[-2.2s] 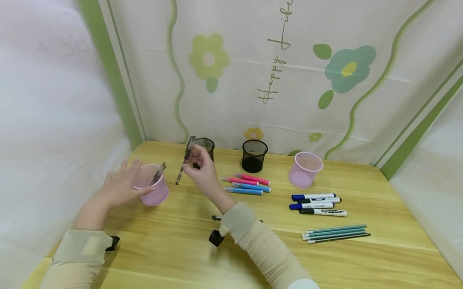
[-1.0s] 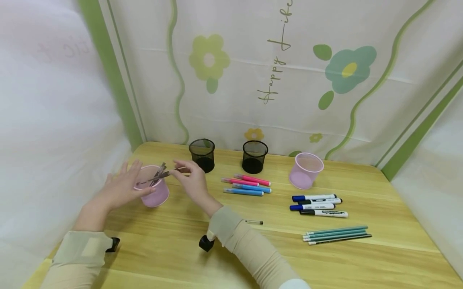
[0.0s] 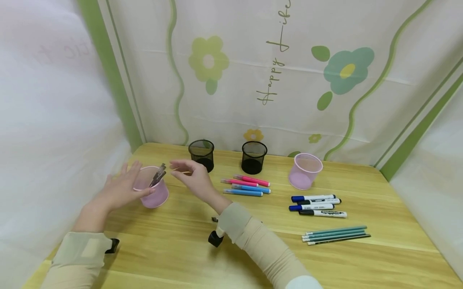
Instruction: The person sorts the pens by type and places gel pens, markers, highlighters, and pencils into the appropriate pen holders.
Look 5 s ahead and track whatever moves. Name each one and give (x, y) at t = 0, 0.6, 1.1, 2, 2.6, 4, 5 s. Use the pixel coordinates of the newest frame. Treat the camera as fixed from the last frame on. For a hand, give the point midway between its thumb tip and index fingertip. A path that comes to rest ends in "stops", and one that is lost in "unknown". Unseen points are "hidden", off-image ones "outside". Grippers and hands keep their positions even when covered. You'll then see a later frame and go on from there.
black gel pen: (216, 219) (216, 219) (216, 219) (216, 219) (216, 219) (229, 193) (214, 172)
right hand: (168, 168) (175, 175) (185, 185) (215, 204) (231, 220) (228, 199) (212, 173)

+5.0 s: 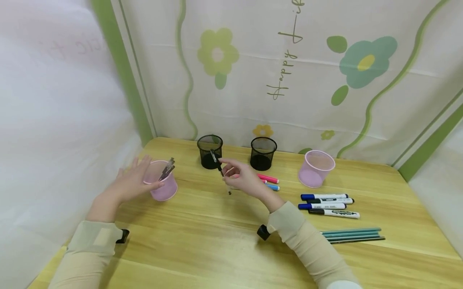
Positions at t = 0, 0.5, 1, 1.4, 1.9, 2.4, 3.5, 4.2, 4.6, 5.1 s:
black gel pen: (221, 171) (212, 163) (199, 157) (189, 151) (181, 150) (171, 159) (165, 172) (165, 172) hidden hidden
right hand: (220, 170) (211, 161) (197, 158) (186, 153) (177, 153) (166, 161) (171, 165) (177, 165) (192, 164) (218, 168)

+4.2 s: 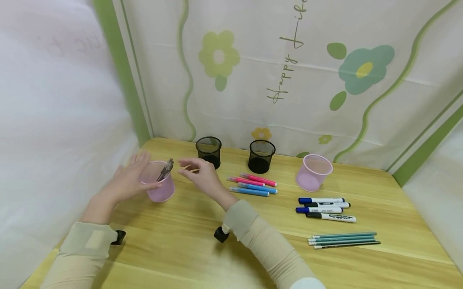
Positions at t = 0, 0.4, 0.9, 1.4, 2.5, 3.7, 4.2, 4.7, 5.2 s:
left hand: (154, 168) (163, 160) (186, 153) (208, 147) (206, 141) stops
right hand: (176, 166) (191, 165) (218, 170) (233, 178) (243, 190) (243, 194) (244, 194) (245, 193) (249, 191)

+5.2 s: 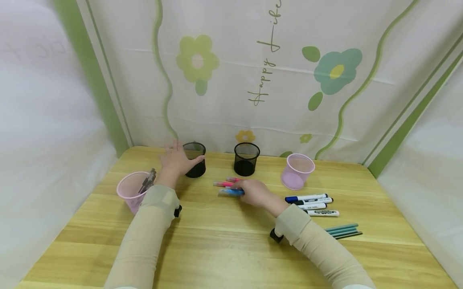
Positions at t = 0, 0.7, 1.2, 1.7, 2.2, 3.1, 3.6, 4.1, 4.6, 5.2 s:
blue highlighter pen: (237, 193) (238, 179) (232, 158) (226, 150) (218, 141) (201, 152) (196, 153) stops
right hand: (236, 194) (236, 180) (232, 160) (224, 148) (216, 138) (207, 142) (208, 144) (212, 150) (216, 156) (224, 173)

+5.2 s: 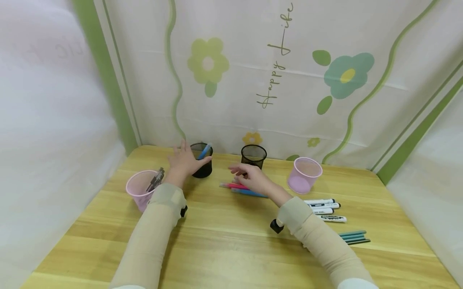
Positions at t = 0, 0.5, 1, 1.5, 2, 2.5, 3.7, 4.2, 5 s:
blue highlighter pen: (250, 193) (250, 193) (250, 192) (250, 193) (251, 194) (252, 195) (245, 177) (237, 157) (224, 144)
right hand: (231, 174) (239, 189) (249, 192) (250, 194) (250, 195) (251, 196) (247, 178) (241, 158) (224, 141)

